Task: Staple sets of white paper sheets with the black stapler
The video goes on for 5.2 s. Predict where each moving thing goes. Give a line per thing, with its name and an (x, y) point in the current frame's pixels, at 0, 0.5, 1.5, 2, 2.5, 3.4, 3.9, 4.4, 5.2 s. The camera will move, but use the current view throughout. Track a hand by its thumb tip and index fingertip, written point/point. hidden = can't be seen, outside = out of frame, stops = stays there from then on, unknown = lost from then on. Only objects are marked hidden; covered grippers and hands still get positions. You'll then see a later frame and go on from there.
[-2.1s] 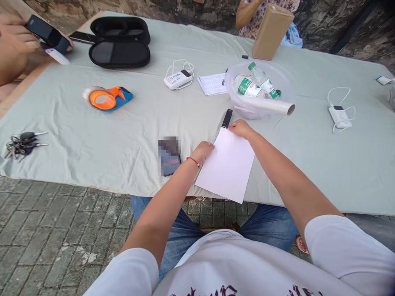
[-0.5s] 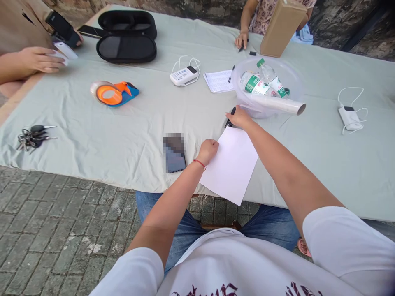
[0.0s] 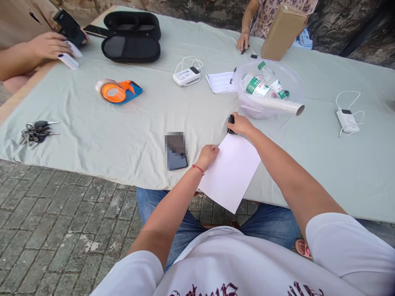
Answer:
stack of white paper sheets: (230, 172) (230, 172) (229, 174) (229, 175) (231, 178) (233, 188) (234, 192) (242, 191) (244, 193)
left hand: (217, 151)/(216, 154) (218, 152)/(218, 155) (218, 152)/(215, 154) (218, 153)/(215, 154) (217, 158)/(216, 160) (217, 175)/(216, 177) (222, 178)/(218, 174) (221, 177)/(217, 174) (219, 177)/(220, 176)
right hand: (229, 125)/(231, 117) (228, 126)/(232, 118) (228, 126)/(234, 114) (228, 125)/(234, 115) (277, 148)/(273, 149) (253, 200)/(246, 197) (252, 207)/(246, 201) (268, 205)/(263, 201) (260, 206)/(257, 200)

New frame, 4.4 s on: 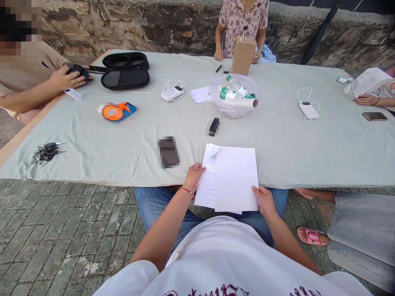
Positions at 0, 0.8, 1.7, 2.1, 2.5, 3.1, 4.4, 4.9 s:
stack of white paper sheets: (228, 178) (230, 179) (227, 175) (226, 173) (228, 173) (225, 155) (231, 143) (230, 144)
left hand: (208, 168)/(205, 167) (207, 168)/(208, 168) (207, 163)/(201, 168) (205, 165)/(200, 163) (202, 164)/(198, 162) (210, 159)/(208, 152) (214, 159)/(214, 147) (216, 159)/(216, 150)
right hand: (252, 186)/(250, 185) (245, 187)/(244, 185) (248, 182)/(247, 179) (247, 179)/(245, 176) (248, 179)/(246, 176) (243, 165)/(244, 154) (240, 150)/(238, 139) (237, 152)/(235, 144)

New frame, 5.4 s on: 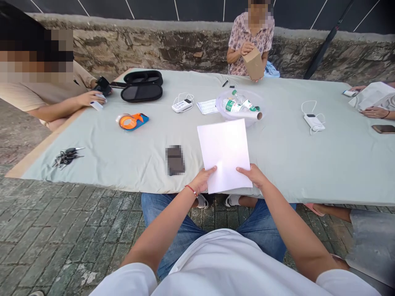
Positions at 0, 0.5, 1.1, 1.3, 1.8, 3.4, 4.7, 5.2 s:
stack of white paper sheets: (225, 156) (230, 187) (234, 185) (233, 186) (226, 189) (229, 188) (222, 187) (224, 189)
black stapler: (218, 136) (218, 136) (218, 136) (218, 136) (218, 136) (218, 136) (218, 143) (218, 144)
left hand: (218, 168)/(218, 167) (213, 170)/(216, 170) (223, 167)/(226, 169) (220, 167)/(224, 170) (213, 168)/(218, 172) (218, 171)/(218, 177) stops
right hand: (237, 171)/(235, 169) (244, 198)/(240, 198) (228, 151)/(225, 147) (223, 153)/(220, 151) (237, 160)/(238, 166) (221, 152)/(224, 155) (216, 145)/(217, 146) (216, 145)/(217, 146)

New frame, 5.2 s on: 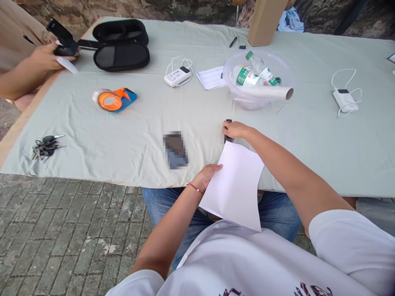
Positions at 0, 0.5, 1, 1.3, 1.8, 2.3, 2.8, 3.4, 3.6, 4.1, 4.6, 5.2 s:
stack of white paper sheets: (235, 184) (237, 180) (235, 182) (236, 181) (232, 186) (230, 186) (240, 189) (252, 186) (249, 189) (240, 189) (245, 187) (244, 185)
left hand: (225, 166)/(226, 169) (226, 162)/(227, 165) (224, 163)/(227, 164) (225, 162)/(225, 165) (219, 168)/(219, 171) (216, 175)/(215, 178) (224, 193)/(222, 191) (222, 186)/(222, 185) (224, 187)/(220, 184) (224, 186)/(218, 179) (227, 191)/(221, 185) (226, 186)/(222, 181)
right hand: (223, 131)/(225, 131) (224, 131)/(225, 132) (225, 130)/(225, 132) (224, 131)/(224, 130) (243, 123)/(245, 118) (259, 200)/(253, 201) (257, 196)/(251, 195) (278, 195)/(276, 191) (274, 198)/(270, 193) (259, 202)/(257, 195) (264, 199)/(260, 194) (268, 196)/(265, 191)

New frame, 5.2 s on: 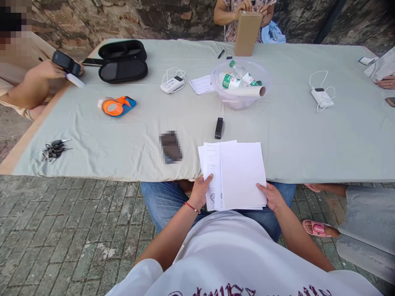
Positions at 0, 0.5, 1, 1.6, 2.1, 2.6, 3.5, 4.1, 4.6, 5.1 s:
stack of white paper sheets: (233, 176) (231, 176) (236, 174) (230, 176) (231, 175) (224, 173) (250, 128) (246, 158) (246, 138) (242, 144)
right hand: (256, 185)/(254, 182) (252, 184)/(250, 181) (265, 183)/(264, 182) (255, 181)/(253, 183) (256, 182)/(253, 185) unknown

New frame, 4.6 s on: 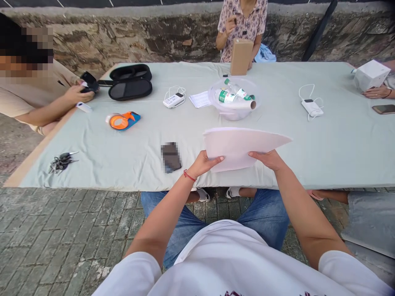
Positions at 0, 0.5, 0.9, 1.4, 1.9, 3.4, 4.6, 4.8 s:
stack of white paper sheets: (241, 147) (237, 153) (231, 184) (236, 193) (238, 196) (239, 187) (236, 186) (233, 182)
left hand: (223, 160)/(223, 153) (222, 165)/(222, 161) (219, 183)/(223, 184) (223, 192)/(226, 190) (228, 192)/(231, 191) (225, 175)/(227, 176) (225, 171)/(225, 169) (224, 168)/(223, 167)
right hand: (249, 156)/(248, 142) (251, 158)/(247, 153) (248, 182)/(243, 182) (258, 181)/(257, 187) (230, 157)/(227, 157) (241, 150)/(239, 148) (247, 178)/(244, 176) (248, 174)/(247, 169)

